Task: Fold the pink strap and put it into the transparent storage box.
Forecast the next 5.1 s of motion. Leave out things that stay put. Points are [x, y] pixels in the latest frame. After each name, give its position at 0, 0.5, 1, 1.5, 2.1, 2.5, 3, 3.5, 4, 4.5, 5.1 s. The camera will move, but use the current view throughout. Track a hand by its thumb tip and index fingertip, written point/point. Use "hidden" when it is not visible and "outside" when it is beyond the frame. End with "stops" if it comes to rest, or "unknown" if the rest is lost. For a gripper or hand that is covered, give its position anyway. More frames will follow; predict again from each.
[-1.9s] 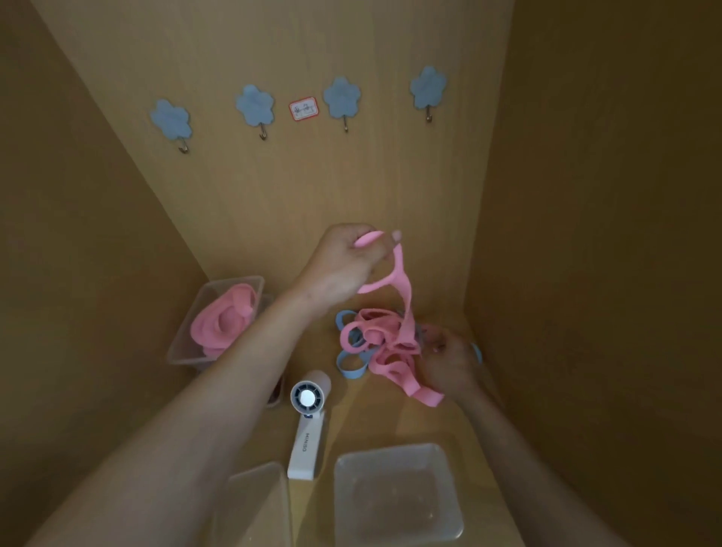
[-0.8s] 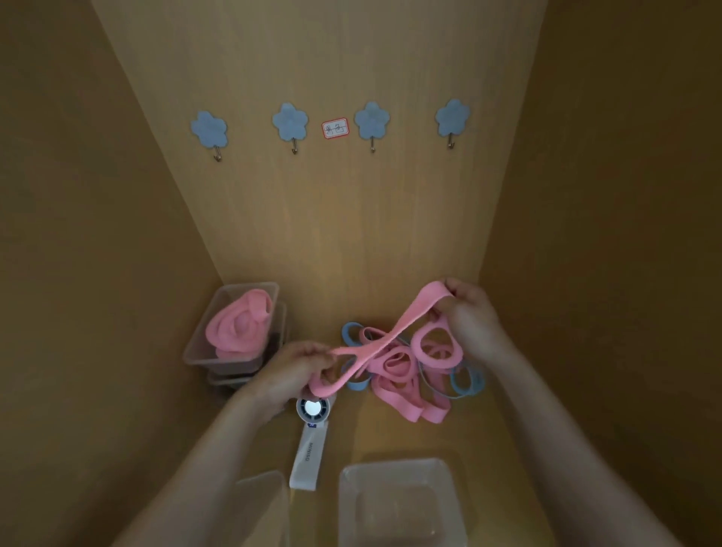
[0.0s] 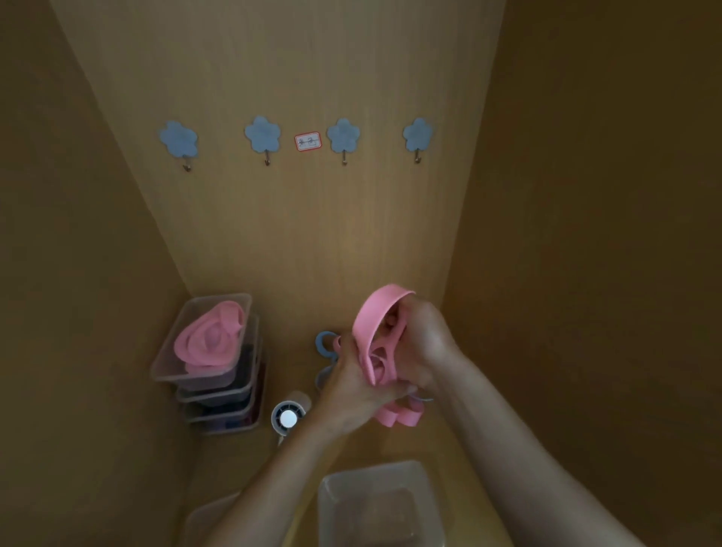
pink strap with loop handles: [376, 327] [379, 376] [383, 383] [368, 376] [352, 393] [332, 405] [313, 414] [314, 398] [332, 362] [340, 306] [335, 282]
pink strap with loop handles: hidden hidden hidden hidden [364, 357] [364, 357] [354, 360] [363, 316] [398, 258] [399, 308] [365, 326]
left hand: [418, 389]/[380, 338] [374, 419]/[396, 412] [368, 421]/[379, 413] [338, 379]/[348, 366] [317, 386]/[317, 389] [301, 383]/[301, 396] [289, 392]/[289, 405] [293, 379]/[289, 388] [323, 342]/[325, 344] [343, 275]/[349, 283] [360, 293]/[361, 293]
right hand: [381, 304]/[365, 313] [396, 318]/[382, 328] [402, 320]/[396, 333] [411, 368]/[407, 360] [396, 397]/[385, 384] [386, 426]/[374, 404] [358, 386]/[366, 359] [378, 290]/[373, 297] [443, 172]/[454, 193] [388, 248]/[387, 261] [378, 286]/[375, 284]

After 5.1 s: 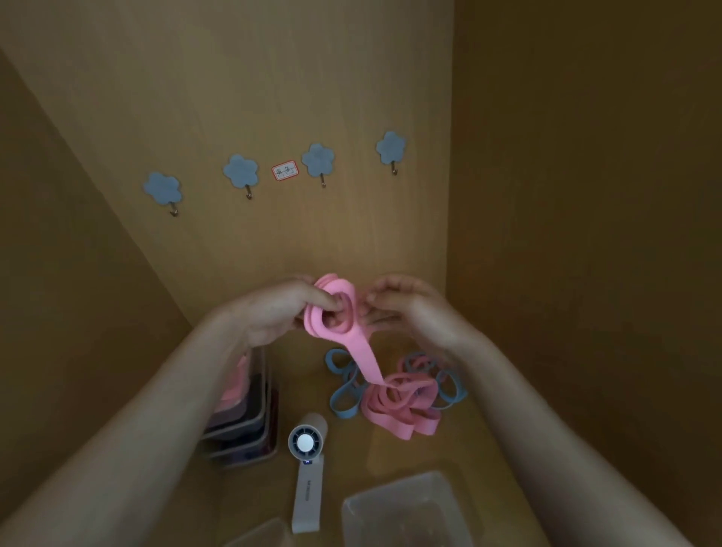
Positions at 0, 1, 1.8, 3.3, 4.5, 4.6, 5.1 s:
pink strap with loop handles: [324, 306] [319, 298] [313, 311] [317, 310] [341, 397] [341, 390] [355, 355]
pink strap with loop handles: [360, 344] [313, 334] [331, 342] [346, 356] [348, 403] [348, 397] [359, 361]
left hand: [350, 313]/[352, 312] [287, 245]/[280, 254] [271, 260]/[252, 270] [281, 281]/[289, 284] [352, 383]/[347, 382] [348, 380]/[347, 381] [354, 349]/[366, 335]
right hand: [368, 303]/[364, 302] [350, 439]/[355, 442] [426, 397]/[416, 394] [428, 412]/[401, 413] [354, 327]/[339, 313] [351, 329]/[334, 315] [354, 332]/[346, 308]

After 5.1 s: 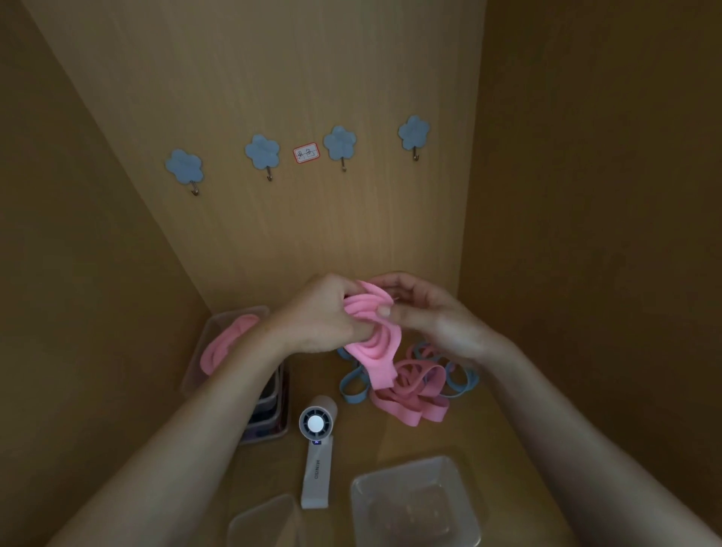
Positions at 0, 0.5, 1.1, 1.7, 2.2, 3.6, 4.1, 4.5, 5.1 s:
pink strap with loop handles: [373, 338] [376, 346] [339, 402] [318, 414] [348, 358] [361, 310] [326, 308] [322, 321] [374, 344]
pink strap with loop handles: hidden hidden [400, 378] [410, 344] [424, 325] [387, 364] [369, 354] [360, 359] [383, 366]
left hand: [372, 332]/[385, 319] [370, 338]/[371, 273] [343, 379]/[355, 348] [312, 387]/[324, 366] [344, 331]/[352, 305] [389, 255]/[388, 240] [350, 250]/[344, 242] [339, 245]/[346, 241] [391, 270]/[406, 264]
right hand: [374, 315]/[365, 292] [375, 335]/[366, 295] [400, 365]/[397, 369] [409, 308]/[411, 318] [431, 233]/[429, 234] [406, 288]/[407, 284] [366, 408]/[370, 412] [383, 426]/[385, 417] [382, 357]/[365, 370]

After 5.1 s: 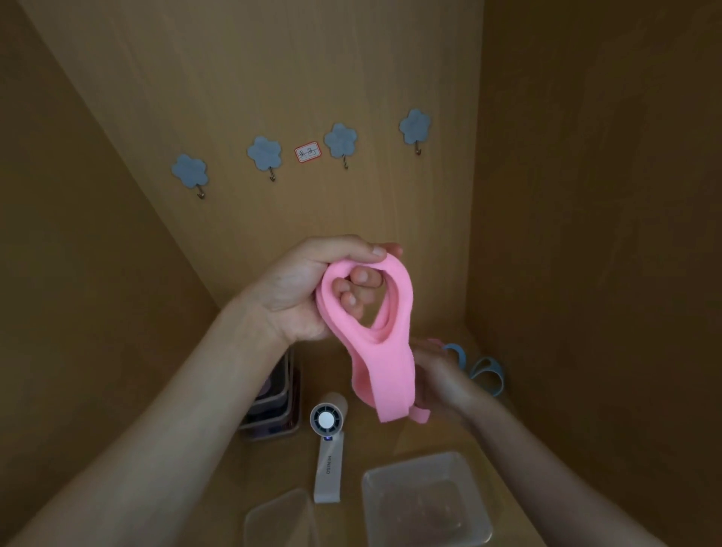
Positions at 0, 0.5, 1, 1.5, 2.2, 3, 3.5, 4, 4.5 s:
pink strap with loop handles: [373, 342] [369, 357] [387, 376] [409, 442] [401, 440] [412, 494] [429, 503] [415, 503] [421, 500]
left hand: [387, 267]/[405, 260] [374, 302]/[383, 292] [376, 351]/[365, 317] [366, 418]/[376, 419] [382, 441]/[413, 441] [405, 481]/[393, 466] [418, 488]/[411, 470] [408, 507]/[410, 481] [411, 498]/[412, 464]
right hand: [388, 354]/[371, 366] [395, 324]/[359, 331] [377, 360]/[372, 360] [421, 442]/[406, 438] [417, 429]/[403, 408] [442, 509]/[428, 457] [430, 529]/[422, 480] [418, 522]/[419, 476] [423, 495]/[420, 467]

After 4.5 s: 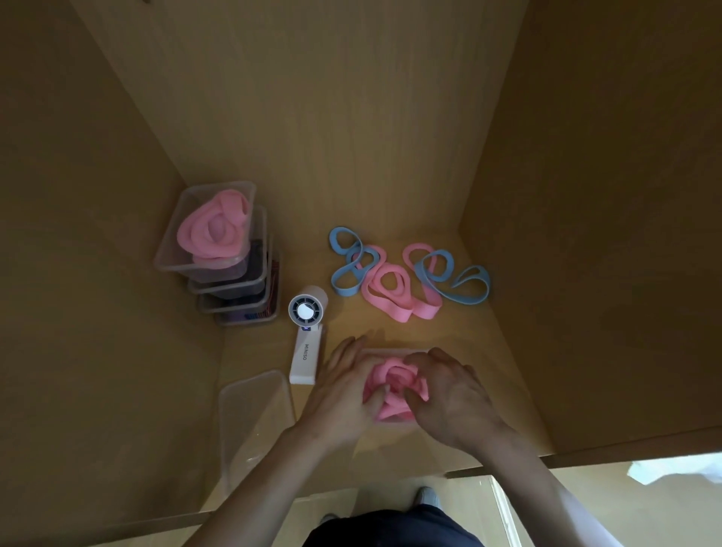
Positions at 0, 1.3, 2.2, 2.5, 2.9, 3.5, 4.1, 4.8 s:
pink strap with loop handles: [396, 387] [382, 384] [383, 384] [384, 382] [382, 383] [376, 384] [385, 381] [385, 381]
transparent box lid: [255, 426] [255, 426] [255, 426] [244, 443] [231, 440] [299, 392] [389, 386] [393, 377]
left hand: [387, 385]/[390, 356] [378, 399]/[379, 370] [296, 503]/[280, 470] [283, 495]/[274, 495] [250, 466]/[249, 464] [262, 432]/[268, 434] [328, 406]/[339, 419] [370, 394]/[362, 353]
right hand: [400, 383]/[399, 359] [378, 401]/[381, 386] [385, 400]/[379, 404] [383, 407]/[378, 413] [381, 404]/[381, 411] [393, 383]/[377, 403] [434, 377]/[442, 353] [430, 382]/[441, 351]

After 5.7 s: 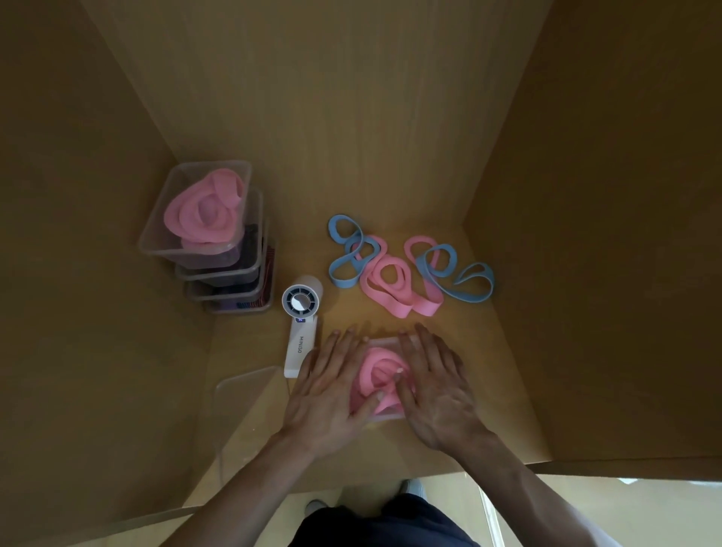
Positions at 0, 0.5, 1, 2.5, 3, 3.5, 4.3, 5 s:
pink strap with loop handles: [381, 378] [381, 378] [381, 378] [385, 374] [389, 367] [389, 368] [390, 368] [359, 346]
transparent storage box: [386, 378] [386, 378] [386, 378] [397, 382] [398, 382] [398, 381] [402, 377] [383, 351]
transparent box lid: [386, 373] [387, 375] [376, 375] [398, 374] [399, 374] [399, 373] [405, 368] [383, 339]
left hand: [381, 389]/[364, 333] [396, 423]/[371, 337] [387, 414]/[373, 337] [382, 432]/[351, 341] [377, 411]/[358, 350] [373, 413]/[359, 356] [375, 421]/[360, 357] [329, 304]/[345, 290]
right hand: [401, 372]/[405, 331] [400, 376]/[405, 337] [364, 395]/[377, 337] [378, 420]/[373, 351] [377, 413]/[377, 348] [375, 407]/[379, 350] [375, 398]/[382, 339] [347, 409]/[346, 309]

